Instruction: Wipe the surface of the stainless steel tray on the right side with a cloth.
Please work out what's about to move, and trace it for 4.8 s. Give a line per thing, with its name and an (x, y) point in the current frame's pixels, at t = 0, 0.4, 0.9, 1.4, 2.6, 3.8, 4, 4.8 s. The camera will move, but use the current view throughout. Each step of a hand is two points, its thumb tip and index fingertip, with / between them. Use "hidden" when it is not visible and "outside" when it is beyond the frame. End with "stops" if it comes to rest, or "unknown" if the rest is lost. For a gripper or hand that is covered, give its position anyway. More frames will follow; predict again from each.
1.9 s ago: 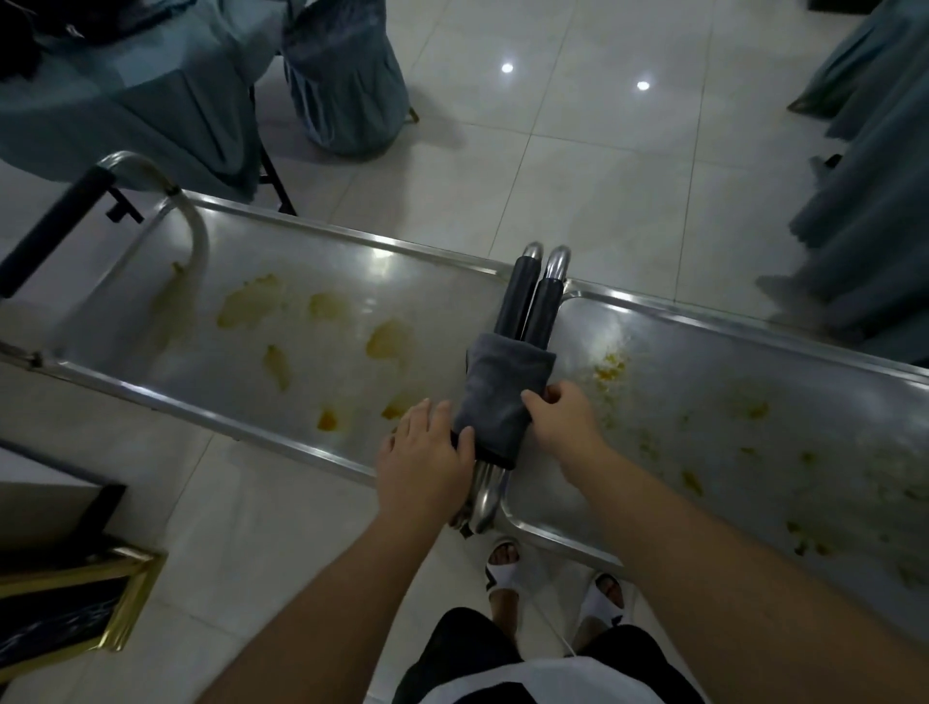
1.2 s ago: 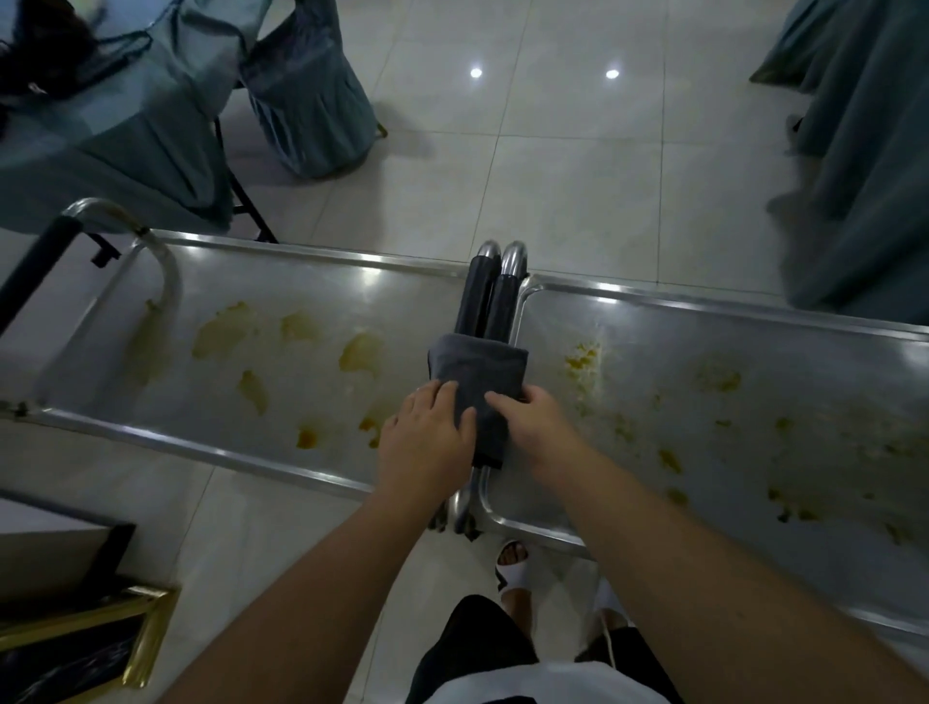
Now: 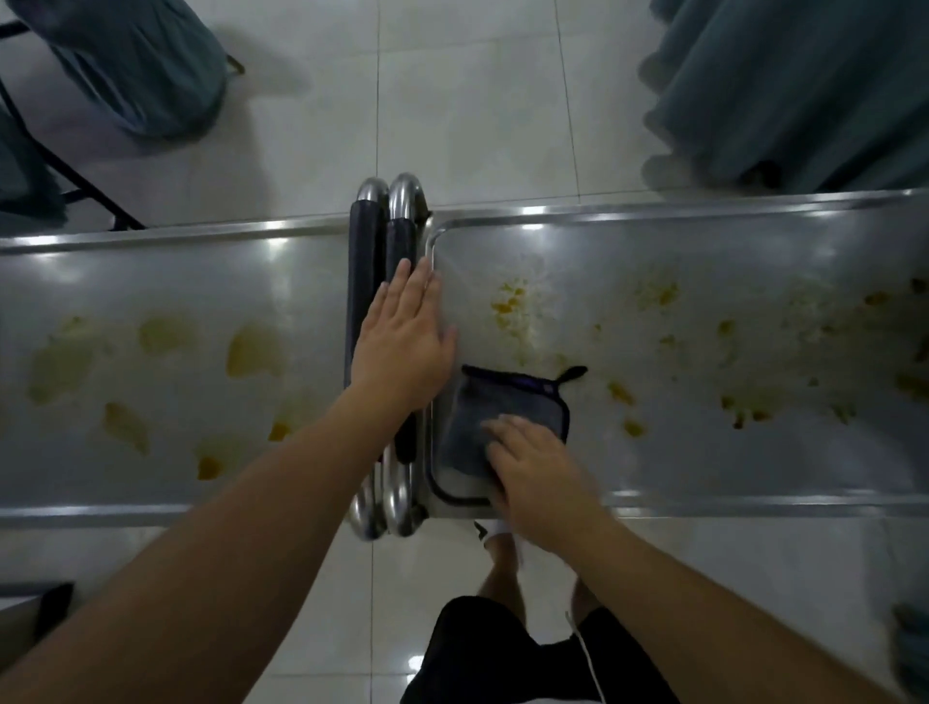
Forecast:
dark gray cleaning cloth: (508, 428) (486, 457) (480, 277) (488, 303) (540, 376) (623, 374) (653, 453) (699, 317)
left hand: (450, 320)/(429, 266) (445, 299)/(411, 246) (439, 299)/(411, 250) (438, 302)/(412, 250) (445, 298)/(415, 249) stops
right hand: (494, 486)/(493, 455) (446, 503)/(442, 448) (434, 304)/(440, 267) (441, 340)/(446, 299) (500, 413)/(500, 365) (581, 408)/(580, 362) (613, 494)/(609, 442) (657, 348)/(652, 305)

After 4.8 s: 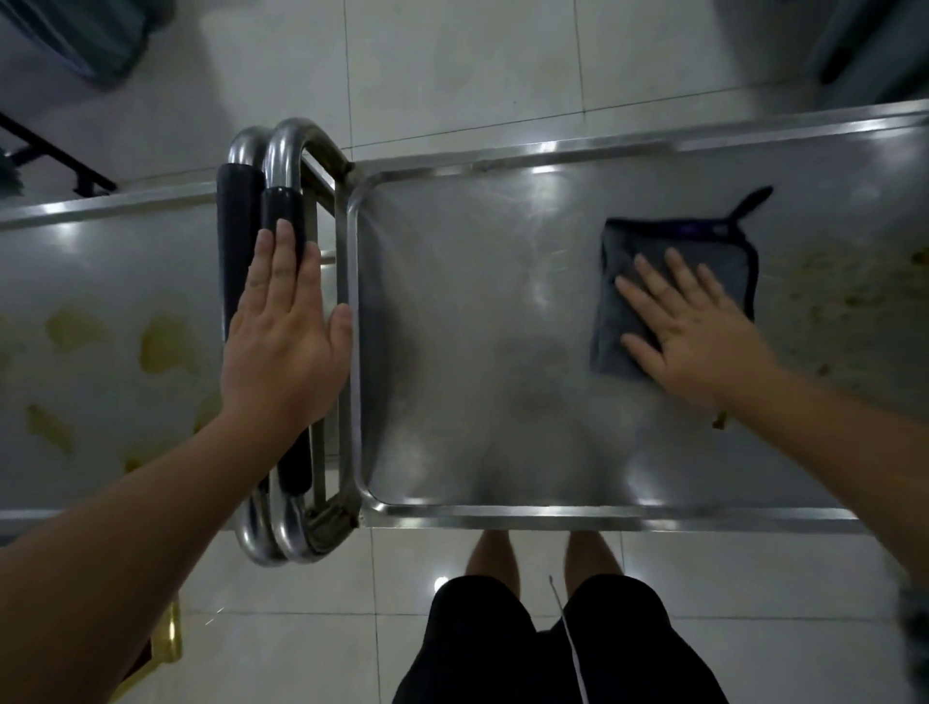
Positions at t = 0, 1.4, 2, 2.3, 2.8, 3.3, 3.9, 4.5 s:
dark gray cleaning cloth: (675, 298) (402, 218) (762, 211) (492, 230) (564, 263) (494, 304) (676, 333) (391, 416)
left hand: (341, 296)/(296, 238) (344, 304)/(295, 237) (341, 300)/(297, 239) (339, 301)/(296, 238) (336, 300)/(299, 240) (338, 300)/(299, 240) (329, 306)/(301, 240) (327, 308)/(300, 239)
right hand: (626, 331)/(625, 275) (355, 246)/(358, 194) (705, 210)/(744, 177) (438, 249)/(460, 199) (512, 288)/(527, 239) (437, 325)/(459, 273) (619, 346)/(646, 301) (334, 448)/(338, 395)

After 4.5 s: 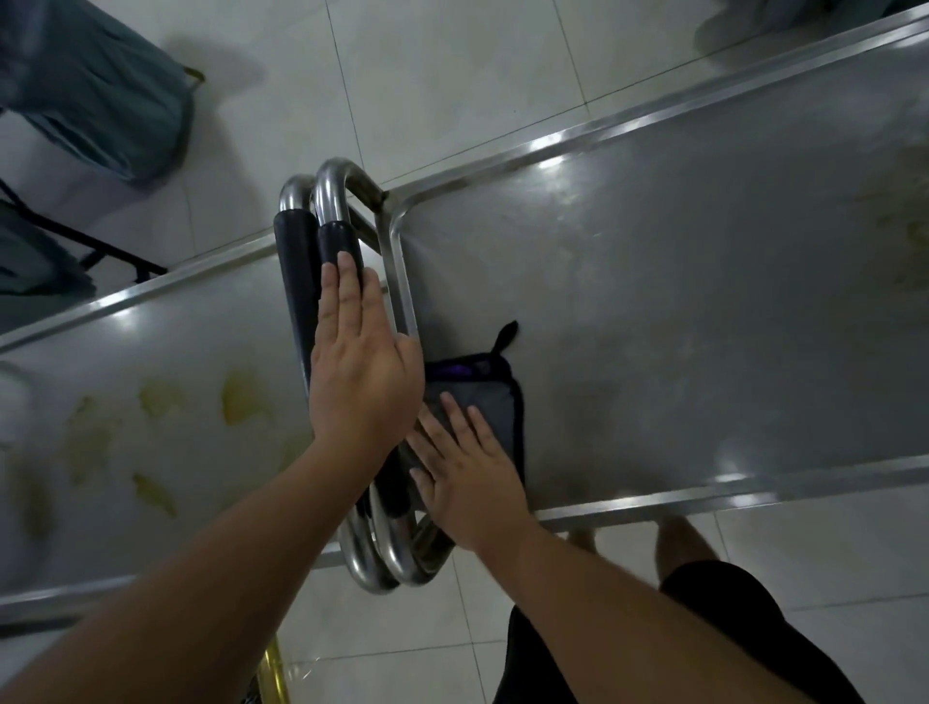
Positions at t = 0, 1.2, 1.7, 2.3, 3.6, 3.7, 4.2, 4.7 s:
dark gray cleaning cloth: (464, 428) (497, 471) (818, 421) (837, 418) outside outside outside outside
left hand: (393, 327)/(356, 266) (396, 324)/(355, 265) (406, 315)/(359, 264) (532, 352)/(493, 296) (764, 314)/(713, 268) (761, 315)/(714, 268) (753, 317)/(714, 269) (742, 323)/(711, 270)
right hand: (416, 468)/(410, 416) (470, 512)/(455, 461) (767, 459)/(757, 394) (784, 458)/(767, 398) outside outside (901, 328)/(926, 262) outside

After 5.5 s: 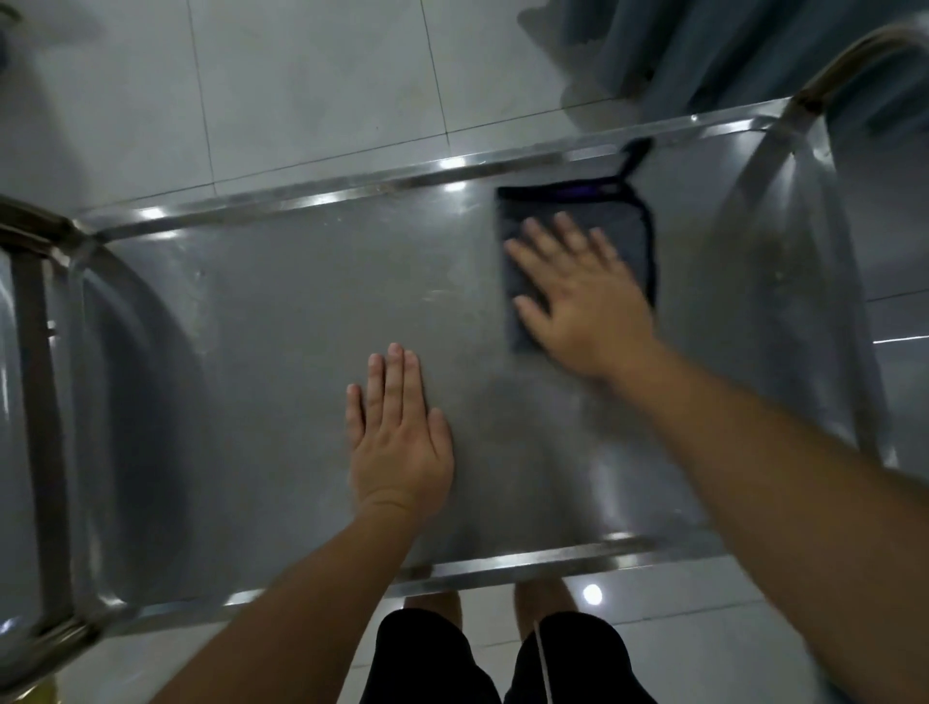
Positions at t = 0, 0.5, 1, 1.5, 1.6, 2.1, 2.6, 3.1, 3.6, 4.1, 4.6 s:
dark gray cleaning cloth: (576, 266) (643, 249) (564, 194) (698, 202) (584, 238) (730, 163) (806, 307) (804, 418) (741, 178) (750, 485) (639, 175)
right hand: (521, 301)/(517, 243) (573, 255)/(607, 203) (515, 229)/(506, 175) (619, 220)/(645, 165) (512, 268)/(528, 208) (663, 180)/(686, 117) (734, 330)/(752, 270) (730, 441)/(739, 379) (665, 188)/(687, 131) (683, 517)/(688, 451) (571, 181)/(595, 118)

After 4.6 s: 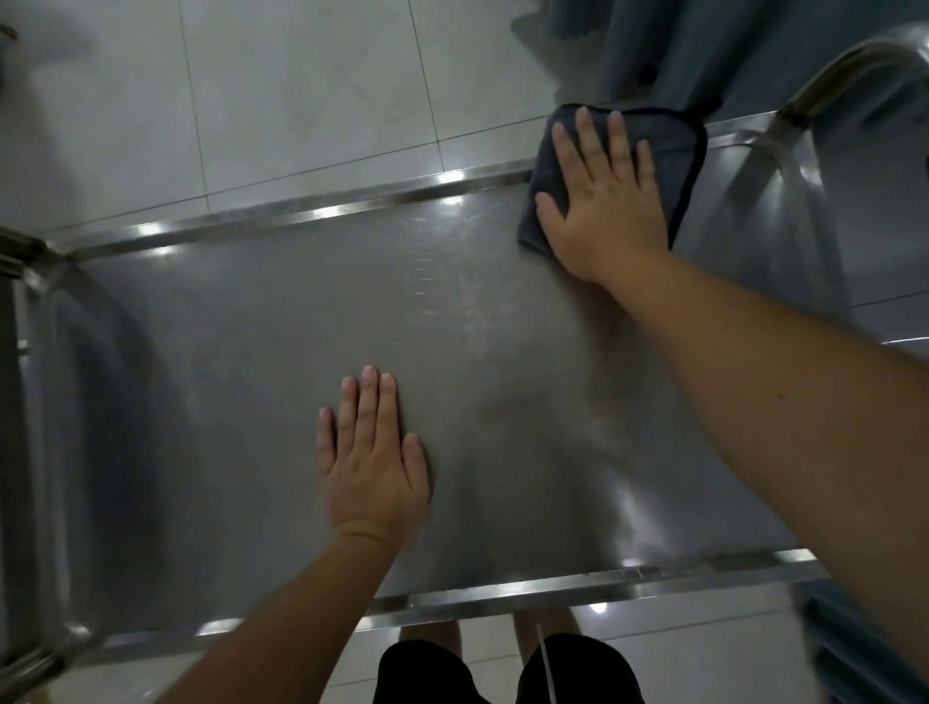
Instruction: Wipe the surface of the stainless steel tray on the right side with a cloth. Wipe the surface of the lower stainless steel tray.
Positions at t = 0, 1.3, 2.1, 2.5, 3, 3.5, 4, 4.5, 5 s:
dark gray cleaning cloth: (614, 186) (523, 281) (465, 228) (531, 394) (838, 485) (750, 545) (569, 604) outside outside
left hand: (403, 435)/(373, 379) (406, 436)/(377, 380) (401, 434)/(375, 380) (403, 435)/(375, 379) (406, 436)/(377, 379) (405, 428)/(379, 374) (406, 589)/(384, 524) outside outside
right hand: (544, 194)/(569, 128) (462, 312)/(480, 248) (409, 255)/(412, 197) (472, 432)/(483, 365) (748, 477)/(797, 424) (686, 556)/(695, 511) (548, 566)/(564, 575) (429, 689)/outside outside

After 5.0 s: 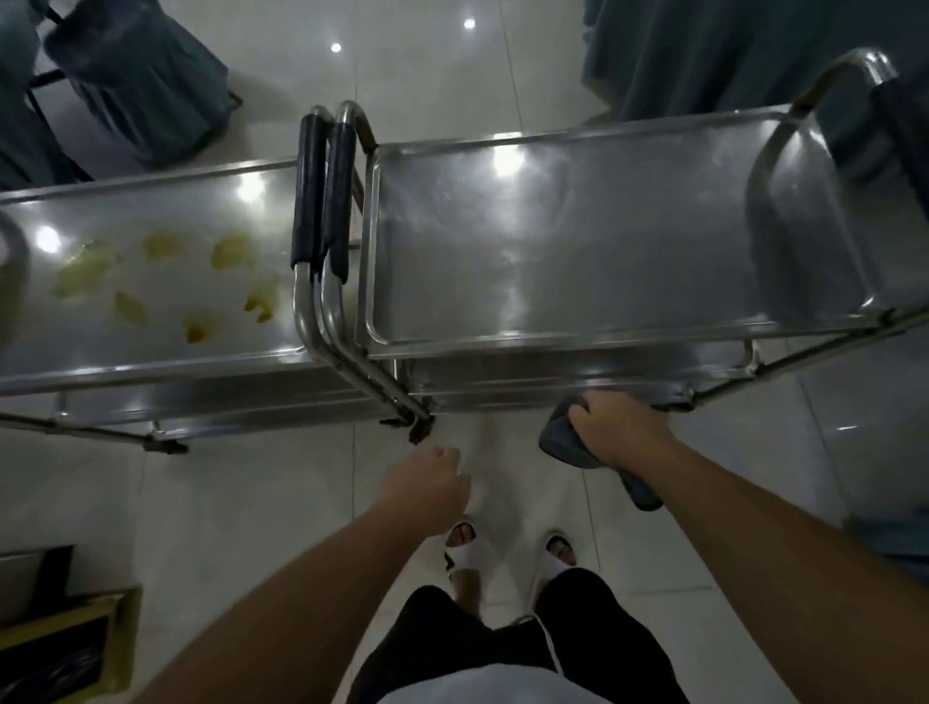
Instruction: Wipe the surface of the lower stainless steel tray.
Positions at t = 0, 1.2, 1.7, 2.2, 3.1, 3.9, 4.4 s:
dark gray cleaning cloth: (585, 440) (492, 410) (460, 360) (435, 356) (552, 355) (450, 342) (534, 328)
left hand: (463, 474)/(453, 463) (446, 430)/(441, 420) (419, 404)/(416, 392) (400, 378)/(398, 378) stops
right hand: (579, 404)/(587, 419) (492, 396)/(496, 397) (459, 343)/(465, 340) (431, 351)/(435, 343) (525, 358)/(532, 334) (424, 341)/(425, 319) (502, 322)/(516, 303)

